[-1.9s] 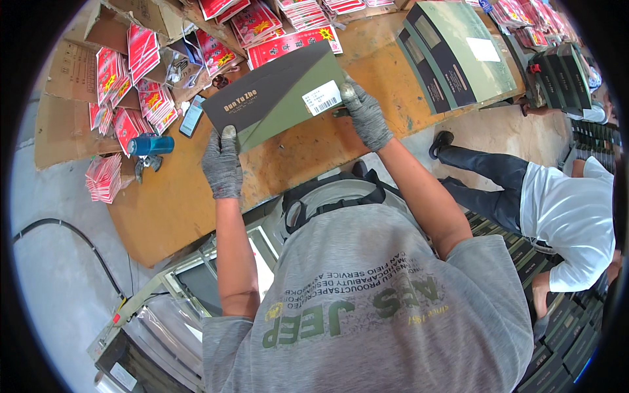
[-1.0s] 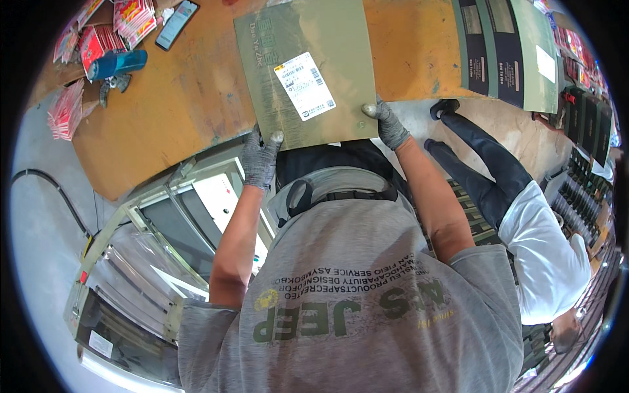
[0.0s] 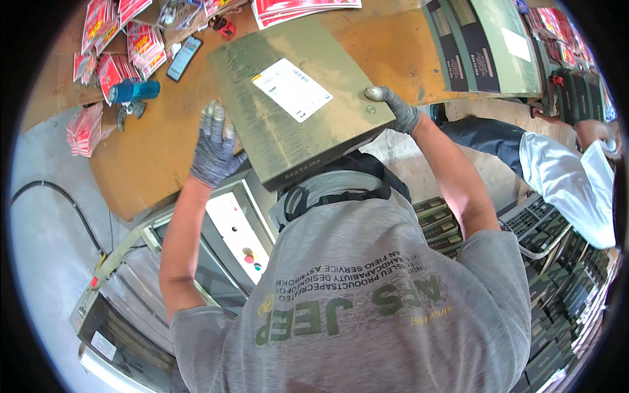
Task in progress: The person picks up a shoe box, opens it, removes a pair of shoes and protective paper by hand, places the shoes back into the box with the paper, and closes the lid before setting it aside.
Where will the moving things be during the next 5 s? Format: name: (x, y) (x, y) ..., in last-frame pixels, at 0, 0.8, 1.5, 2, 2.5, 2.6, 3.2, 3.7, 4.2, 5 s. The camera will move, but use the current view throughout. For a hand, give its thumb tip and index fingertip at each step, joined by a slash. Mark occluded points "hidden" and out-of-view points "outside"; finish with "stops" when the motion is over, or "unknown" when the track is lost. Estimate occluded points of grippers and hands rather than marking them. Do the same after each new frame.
olive green shoe box: (300, 100) (297, 88) (275, 100) stops
beige shoe without tag: hidden hidden (329, 88) (299, 101) (300, 86) (333, 59) (393, 56) (395, 51) stops
beige shoe with brown tag: hidden (340, 79) (340, 79) (340, 79) (340, 79) (340, 79) (340, 79) (340, 79) (334, 93) (301, 101)
white tissue paper: hidden (293, 82) (303, 78) (238, 117) stops
left hand: (253, 151)/(235, 120) (150, 77)/(151, 62) (325, 111)/(319, 101) (217, 149)/(205, 143) (260, 126)/(247, 117) (270, 128)/(246, 117) (274, 134)/(249, 119) (277, 133)/(254, 118) (278, 135)/(256, 114) (327, 123)/(319, 100)
right hand: (369, 89)/(349, 94) (384, 57)/(357, 56) (360, 84)/(362, 79) (336, 131)/(330, 127) (343, 108)/(338, 101) (376, 101)/(372, 94) (403, 99)/(396, 92) (397, 84)/(390, 78) (314, 73)/(304, 72) (345, 118)/(335, 88)

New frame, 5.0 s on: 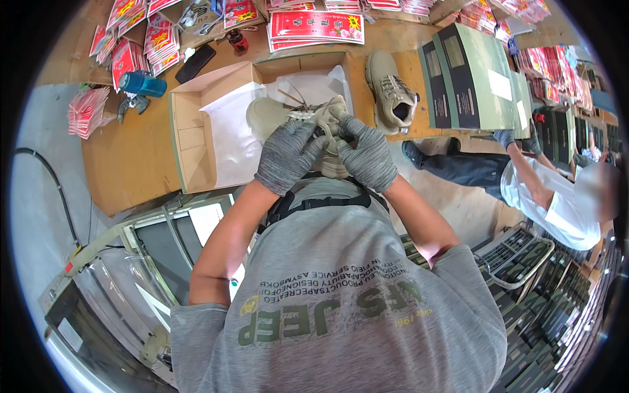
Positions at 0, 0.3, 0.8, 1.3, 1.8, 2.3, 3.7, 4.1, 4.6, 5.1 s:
beige shoe with brown tag: (300, 123) (326, 128) (331, 135) (320, 104) (312, 104) (325, 87) (388, 39) (318, 105) (290, 138) (294, 135)
left hand: (323, 145)/(318, 122) (317, 147)/(317, 132) (303, 120)/(320, 129) (299, 104)/(300, 97) (292, 101)/(288, 91) (282, 69)/(303, 69) (382, 37)/(376, 20) (311, 85)/(318, 74) (289, 129)/(287, 119) (295, 129)/(292, 119)
right hand: (339, 141)/(334, 114) (340, 146)/(328, 123) (344, 120)/(352, 109) (353, 138)/(363, 124) (362, 121)/(344, 126) (345, 130)/(334, 108) (397, 54)/(399, 42) (360, 132)/(365, 114) (395, 91)/(390, 92) (383, 103)/(385, 94)

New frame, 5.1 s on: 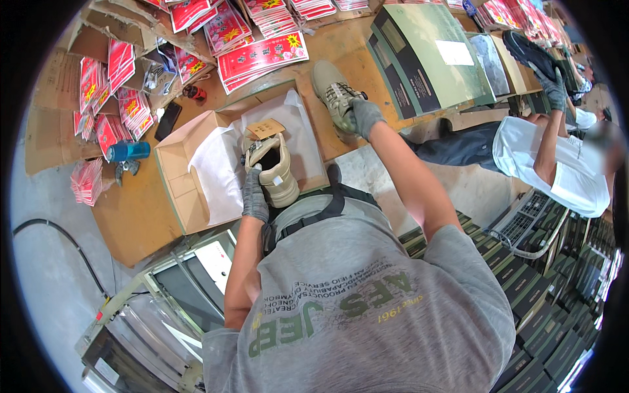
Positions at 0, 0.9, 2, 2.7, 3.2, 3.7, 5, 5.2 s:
beige shoe without tag: (337, 96) (334, 102) (352, 46) (396, 14) (386, 41) (338, 93) (377, 133) (356, 123)
beige shoe with brown tag: (269, 165) (268, 168) (251, 57) (251, 14) (275, 25) (274, 98) (246, 164) (246, 164)
white tissue paper: (220, 169) (220, 169) (220, 169) (220, 169) (220, 169) (220, 169) (203, 174) (214, 157)
left hand: (257, 165)/(256, 155) (256, 168)/(249, 157) (218, 109)/(228, 73) (207, 72)/(219, 29) (230, 46)/(246, 19) (265, 138)/(249, 110) (217, 180)/(188, 196) (245, 165)/(238, 159)
right hand: (342, 111)/(342, 101) (341, 119)/(342, 121) (383, 124)/(378, 41) (406, 49)/(379, 15) (355, 59)/(391, 25) (345, 143)/(343, 110) (385, 161)/(389, 144) (363, 155)/(374, 123)

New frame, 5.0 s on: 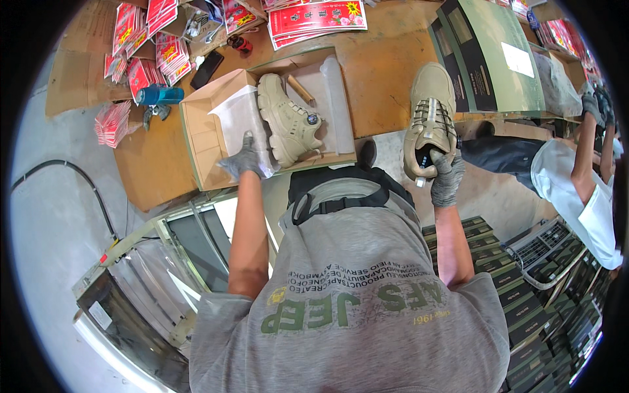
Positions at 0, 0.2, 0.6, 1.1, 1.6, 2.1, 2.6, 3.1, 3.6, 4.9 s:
beige shoe without tag: (431, 120) (412, 103) (340, 88) (332, 114) (327, 96) (329, 83) stops
white tissue paper: (239, 123) (253, 109) (284, 115) (293, 116) (293, 104) stops
red printed packet: hidden hidden hidden hidden hidden hidden hidden hidden outside (387, 72)
left hand: (253, 132)/(218, 143) (287, 121)/(280, 114) (290, 122)/(273, 102) (295, 122)/(270, 100) (294, 123)/(268, 100) (295, 117)/(259, 96) (295, 118)/(261, 98) (298, 114)/(264, 96) (293, 114)/(259, 95) (288, 132)/(278, 123)
right hand: (435, 151)/(441, 134) (416, 138)/(433, 109) (321, 90)/(333, 65) (333, 94)/(327, 71) (335, 116)/(348, 93) (353, 66)/(355, 46) unknown

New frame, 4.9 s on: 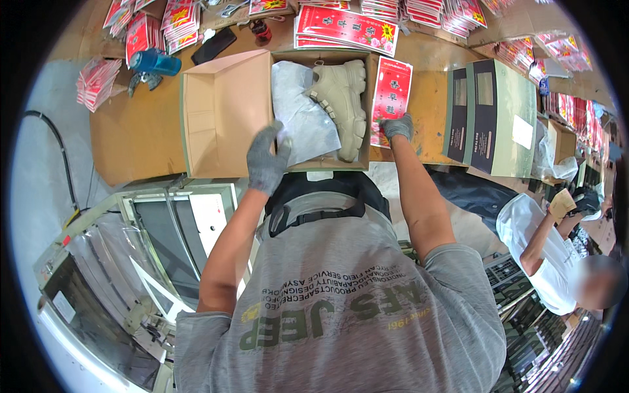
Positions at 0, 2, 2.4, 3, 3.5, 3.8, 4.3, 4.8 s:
olive green shoe box: (295, 113) (322, 117) (332, 121) stops
small red and black stamp: (260, 31) (260, 31) (260, 31) (277, 60) (354, 86) (317, 143) (251, 42) (253, 43)
left hand: (289, 145)/(278, 132) (272, 106)/(258, 101) (277, 109)/(267, 104) (278, 61)/(277, 59) (325, 140)/(333, 149) (325, 136)/(330, 140) (263, 49)/(249, 39) (260, 77)/(245, 67)
right hand: (378, 121)/(407, 115) (351, 144)/(362, 139) (365, 134)/(389, 121) (346, 131)/(376, 104) (344, 96)/(363, 88) (319, 162)/(326, 136) (360, 166)/(372, 159) (362, 165)/(374, 156)

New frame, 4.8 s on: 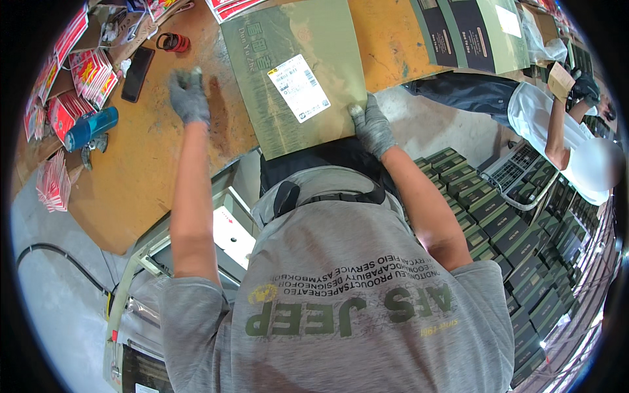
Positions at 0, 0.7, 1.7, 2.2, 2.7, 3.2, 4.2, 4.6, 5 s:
olive green shoe box: (297, 79) (305, 72) (496, 269) (450, 324) hidden hidden hidden hidden hidden
olive green shoe box: (489, 31) (489, 31) (489, 31) (489, 31) (489, 31) (492, 16) (270, 99) (266, 102) (279, 90)
left hand: (199, 70)/(179, 70) (245, 118)/(251, 106) (371, 155)/(378, 100) (323, 85)/(324, 68) (348, 114)/(341, 98) (274, 173)/(259, 158) (205, 92)/(176, 86) (230, 120)/(223, 123) (262, 131)/(252, 131)
right hand: (353, 106)/(362, 91) (365, 113)/(344, 99) (438, 302)/(440, 281) (429, 322)/(424, 341) (451, 275)/(459, 281) (487, 50)/(485, 48) (377, 66)/(382, 65) (320, 84)/(329, 67) (368, 76)/(392, 71)

